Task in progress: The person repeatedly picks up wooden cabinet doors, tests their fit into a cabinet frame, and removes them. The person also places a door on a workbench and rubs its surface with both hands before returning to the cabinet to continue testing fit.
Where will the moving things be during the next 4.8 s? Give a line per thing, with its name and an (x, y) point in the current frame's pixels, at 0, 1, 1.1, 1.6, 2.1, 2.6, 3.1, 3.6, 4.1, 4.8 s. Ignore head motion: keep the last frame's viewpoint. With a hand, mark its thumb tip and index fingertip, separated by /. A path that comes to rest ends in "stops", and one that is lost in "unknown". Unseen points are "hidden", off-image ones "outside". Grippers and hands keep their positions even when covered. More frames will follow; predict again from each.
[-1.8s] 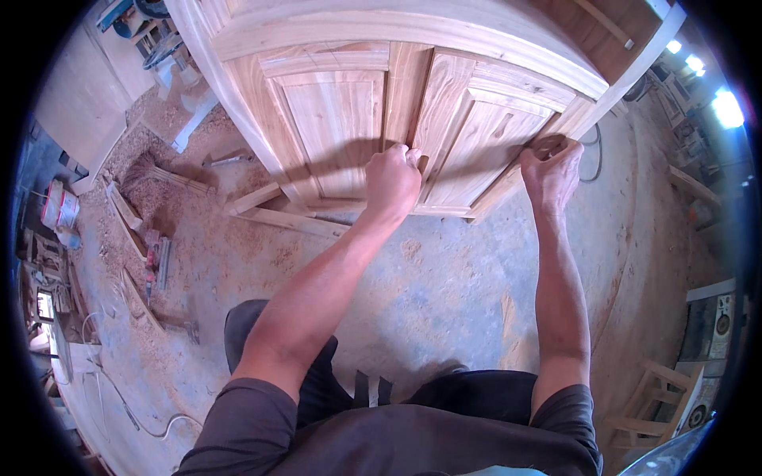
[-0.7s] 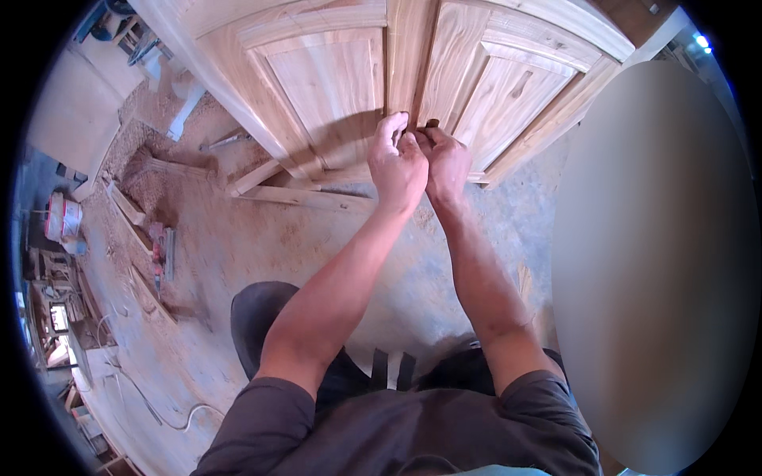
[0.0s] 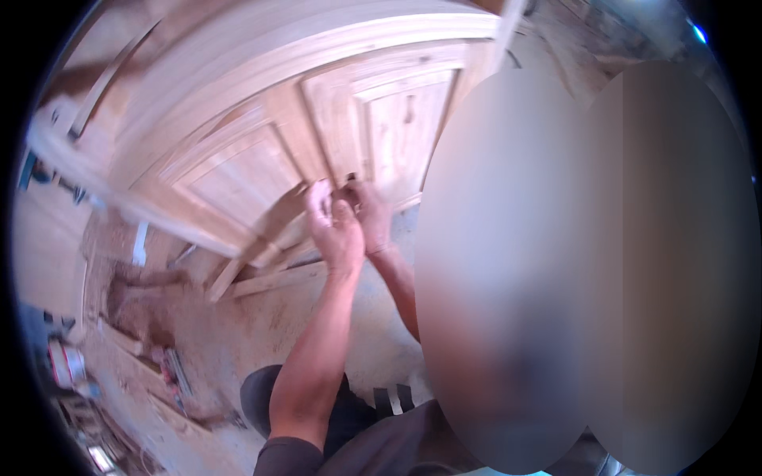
left hand: (339, 203)/(316, 181) (318, 179)/(310, 183) (323, 180)/(314, 184) (334, 184)/(320, 185) (350, 195)/(336, 187) (339, 181)/(326, 185) (337, 200)/(324, 192) (208, 218)/(198, 219) (282, 257)/(285, 250) outside
right hand: (346, 203)/(349, 185) (472, 153)/(457, 148) (485, 140)/(465, 134) (479, 126)/(477, 124) (343, 259)/(338, 261) (344, 231)/(331, 227) (350, 247)/(346, 247) (341, 240)/(339, 238) (401, 258)/(400, 262) (529, 395)/(519, 379)

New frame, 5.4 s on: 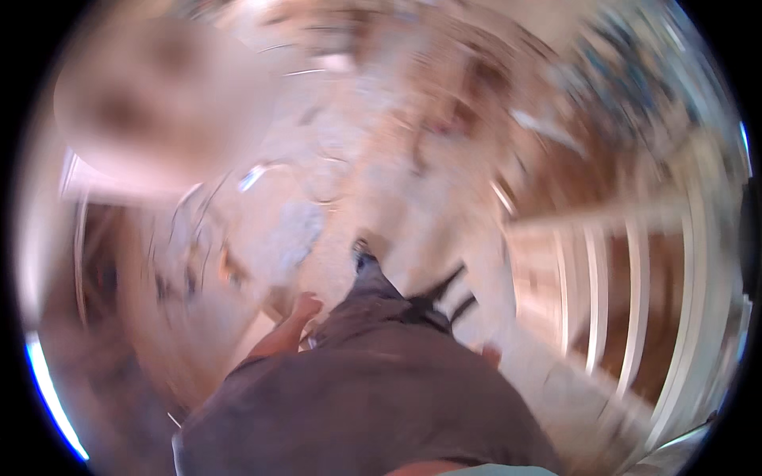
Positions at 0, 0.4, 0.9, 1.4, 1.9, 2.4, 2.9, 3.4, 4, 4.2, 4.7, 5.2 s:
left hand: (317, 310)/(318, 301) (329, 274)/(327, 269) (260, 266)/(259, 266) (243, 203)/(246, 208) (218, 189)/(220, 195) (174, 114)/(175, 117) (181, 83)/(184, 85) (155, 95)/(156, 97) (151, 132)/(154, 138) (142, 144)/(145, 150) (118, 193)/(120, 198) (111, 219)/(116, 224)
right hand: (474, 342)/(477, 335) (462, 280)/(463, 276) (425, 246)/(428, 243) (354, 148)/(359, 148) (275, 83)/(282, 83) (257, 65)/(266, 66) (233, 38)/(236, 39) (198, 56)/(199, 58) (164, 85)/(166, 86) (139, 112)/(140, 114) (141, 128)/(143, 127) (104, 199)/(104, 201)

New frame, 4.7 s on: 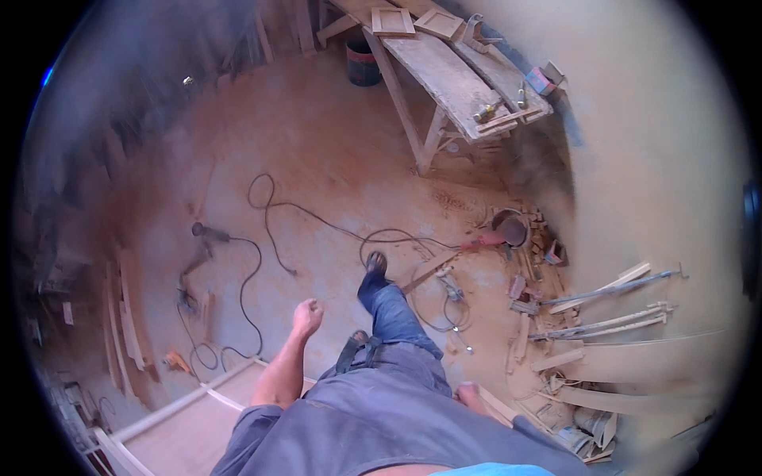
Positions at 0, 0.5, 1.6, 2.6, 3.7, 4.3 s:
small wooden panel door: (392, 21) (392, 21) (392, 21) (389, 8) (334, 56) (182, 122)
small wooden panel door: (439, 24) (439, 24) (439, 24) (401, 14) (204, 72) (170, 107)
left hand: (317, 309)/(311, 300) (267, 262)/(260, 263) (365, 42)/(359, 47) (365, 4)/(365, 5) (316, 33)/(322, 36) (182, 101)/(193, 109)
right hand: (451, 390)/(449, 393) (432, 170)/(430, 169) (456, 58)/(460, 62) (371, 11)/(378, 15) (211, 62)/(210, 64) (183, 80)/(181, 84)

